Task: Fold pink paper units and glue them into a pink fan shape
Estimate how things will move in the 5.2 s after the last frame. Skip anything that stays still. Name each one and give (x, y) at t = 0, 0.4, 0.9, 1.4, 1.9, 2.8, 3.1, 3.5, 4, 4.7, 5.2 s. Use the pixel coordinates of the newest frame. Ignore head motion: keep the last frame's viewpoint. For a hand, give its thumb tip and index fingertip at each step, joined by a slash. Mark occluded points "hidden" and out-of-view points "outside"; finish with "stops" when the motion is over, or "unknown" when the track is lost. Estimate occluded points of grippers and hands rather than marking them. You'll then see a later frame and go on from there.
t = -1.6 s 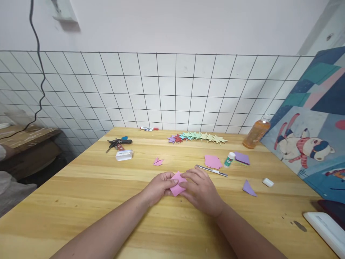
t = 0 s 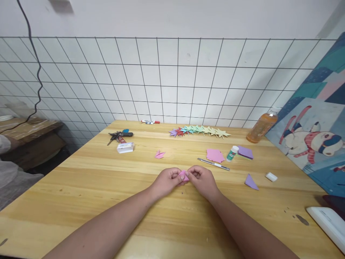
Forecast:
pink paper square being folded: (184, 176) (184, 176) (186, 176) (187, 170) (188, 169) (182, 170) (181, 171) (185, 167) (187, 166) (192, 164) (185, 168)
left hand: (187, 176)/(187, 180) (187, 175)/(187, 180) (187, 175)/(186, 184) (184, 171)/(187, 177) (185, 172)/(188, 176) (185, 174)/(187, 172) (186, 176)/(186, 175) (185, 173)/(184, 175) (184, 172)/(181, 174) (176, 163)/(177, 167) (180, 168)/(184, 174)
right hand: (188, 173)/(187, 176) (188, 173)/(187, 176) (189, 171)/(189, 175) (185, 176)/(184, 172) (185, 173)/(188, 174) (190, 169)/(191, 173) (185, 172)/(187, 172) (189, 168)/(192, 171) (193, 166)/(196, 170) (199, 164)/(202, 169) (190, 169)/(193, 170)

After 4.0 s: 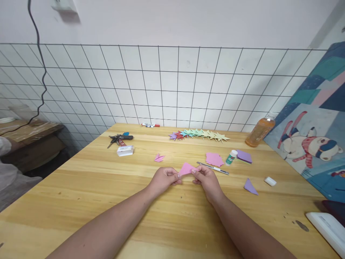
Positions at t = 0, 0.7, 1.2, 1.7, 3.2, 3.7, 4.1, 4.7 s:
left hand: (183, 175)/(180, 178) (176, 166)/(177, 171) (179, 171)/(183, 178) (181, 175)/(183, 172) (185, 180)/(185, 178) (186, 178)/(186, 179) (187, 178)/(184, 182) (187, 177)/(186, 179)
right hand: (192, 169)/(195, 174) (198, 167)/(201, 172) (189, 173)/(192, 174) (189, 180)/(184, 170) (189, 171)/(189, 174) (189, 171)/(190, 173) (189, 171)/(189, 172) (188, 173)/(190, 164)

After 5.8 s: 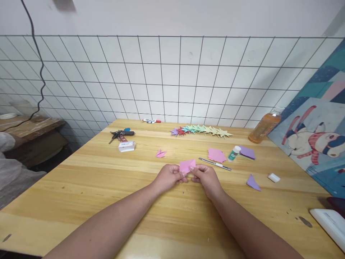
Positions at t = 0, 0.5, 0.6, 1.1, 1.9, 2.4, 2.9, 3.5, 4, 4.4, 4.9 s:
pink paper square being folded: (187, 167) (187, 166) (187, 166) (191, 165) (192, 163) (194, 164) (191, 165) (190, 165) (187, 170) (189, 173) (189, 176)
left hand: (188, 173)/(187, 177) (187, 173)/(187, 175) (187, 172)/(186, 175) (187, 172)/(184, 175) (186, 169)/(185, 173) (187, 173)/(185, 173) (186, 170)/(184, 173) (179, 164)/(179, 167) (185, 172)/(183, 173) (184, 171)/(184, 174) (181, 167)/(184, 173)
right hand: (191, 167)/(191, 172) (186, 171)/(186, 171) (187, 170)/(187, 171) (191, 169)/(190, 168) (192, 167)/(190, 166) (194, 165)/(192, 164) (192, 166)/(190, 165) (190, 169)/(189, 171) (188, 172)/(187, 166) (188, 172)/(186, 168) (193, 174)/(186, 170)

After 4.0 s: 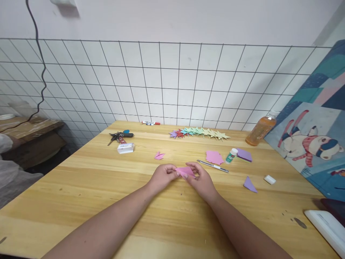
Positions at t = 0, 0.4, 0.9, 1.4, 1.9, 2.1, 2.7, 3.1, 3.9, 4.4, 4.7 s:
pink paper square being folded: (185, 172) (187, 175) (187, 178) (187, 178) (186, 180) (186, 180) (187, 180) (187, 179) (187, 175) (184, 183) (185, 183)
left hand: (183, 174)/(181, 175) (182, 173)/(182, 176) (180, 169)/(182, 175) (180, 172)/(181, 177) (181, 175)/(182, 180) (182, 176)/(182, 180) (181, 176)/(182, 180) (182, 178)/(184, 181) (184, 173)/(183, 169) (185, 177)/(182, 181) (185, 182)/(180, 186)
right hand: (186, 174)/(185, 168) (186, 174)/(184, 170) (190, 176)/(184, 172) (191, 175)/(184, 170) (186, 174)/(184, 179) (186, 175)/(183, 179) (187, 175)/(186, 177) (186, 177)/(184, 178) (189, 170)/(191, 173) (185, 173)/(184, 167) (188, 171)/(191, 175)

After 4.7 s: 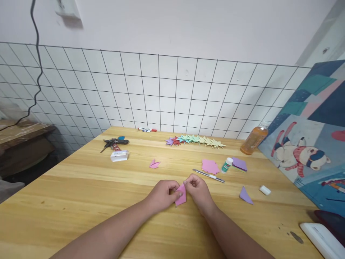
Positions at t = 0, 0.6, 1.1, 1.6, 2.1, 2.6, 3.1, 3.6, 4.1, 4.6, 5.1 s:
pink paper square being folded: (181, 195) (178, 191) (180, 190) (178, 186) (178, 184) (180, 192) (181, 195) (182, 198) (182, 199) (182, 207) (182, 199)
left hand: (180, 193)/(175, 198) (183, 189)/(182, 192) (183, 191)/(178, 197) (183, 193)/(181, 186) (179, 183)/(179, 182) (181, 191)/(179, 194) (183, 191)/(182, 190) (183, 194)/(180, 196) (184, 193)/(181, 198) (184, 201)/(180, 202) (185, 198)/(180, 197)

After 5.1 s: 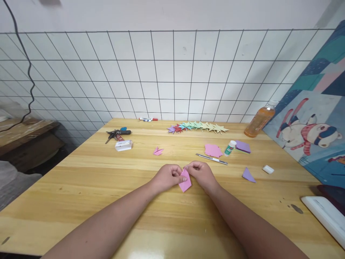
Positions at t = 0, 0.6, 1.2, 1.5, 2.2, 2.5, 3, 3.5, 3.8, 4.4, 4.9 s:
pink paper square being folded: (185, 181) (187, 179) (184, 169) (185, 170) (185, 174) (189, 174) (189, 173) (185, 178) (182, 170) (179, 166) (179, 165)
left hand: (188, 179)/(183, 179) (187, 174)/(183, 180) (183, 168)/(181, 176) (184, 170)/(182, 177) (187, 173)/(187, 178) (186, 173)/(187, 181) (187, 173)/(187, 178) (187, 177)/(182, 183) (184, 169)/(183, 174) (182, 167)/(181, 170) (180, 166)/(182, 172)
right hand: (186, 166)/(186, 170) (186, 164)/(187, 170) (185, 166)/(188, 173) (186, 164)/(184, 165) (185, 165)/(184, 167) (187, 163)/(189, 168) (188, 161)/(191, 167) (188, 163)/(189, 170) (184, 166)/(182, 164) (188, 173)/(182, 166) (186, 171)/(182, 171)

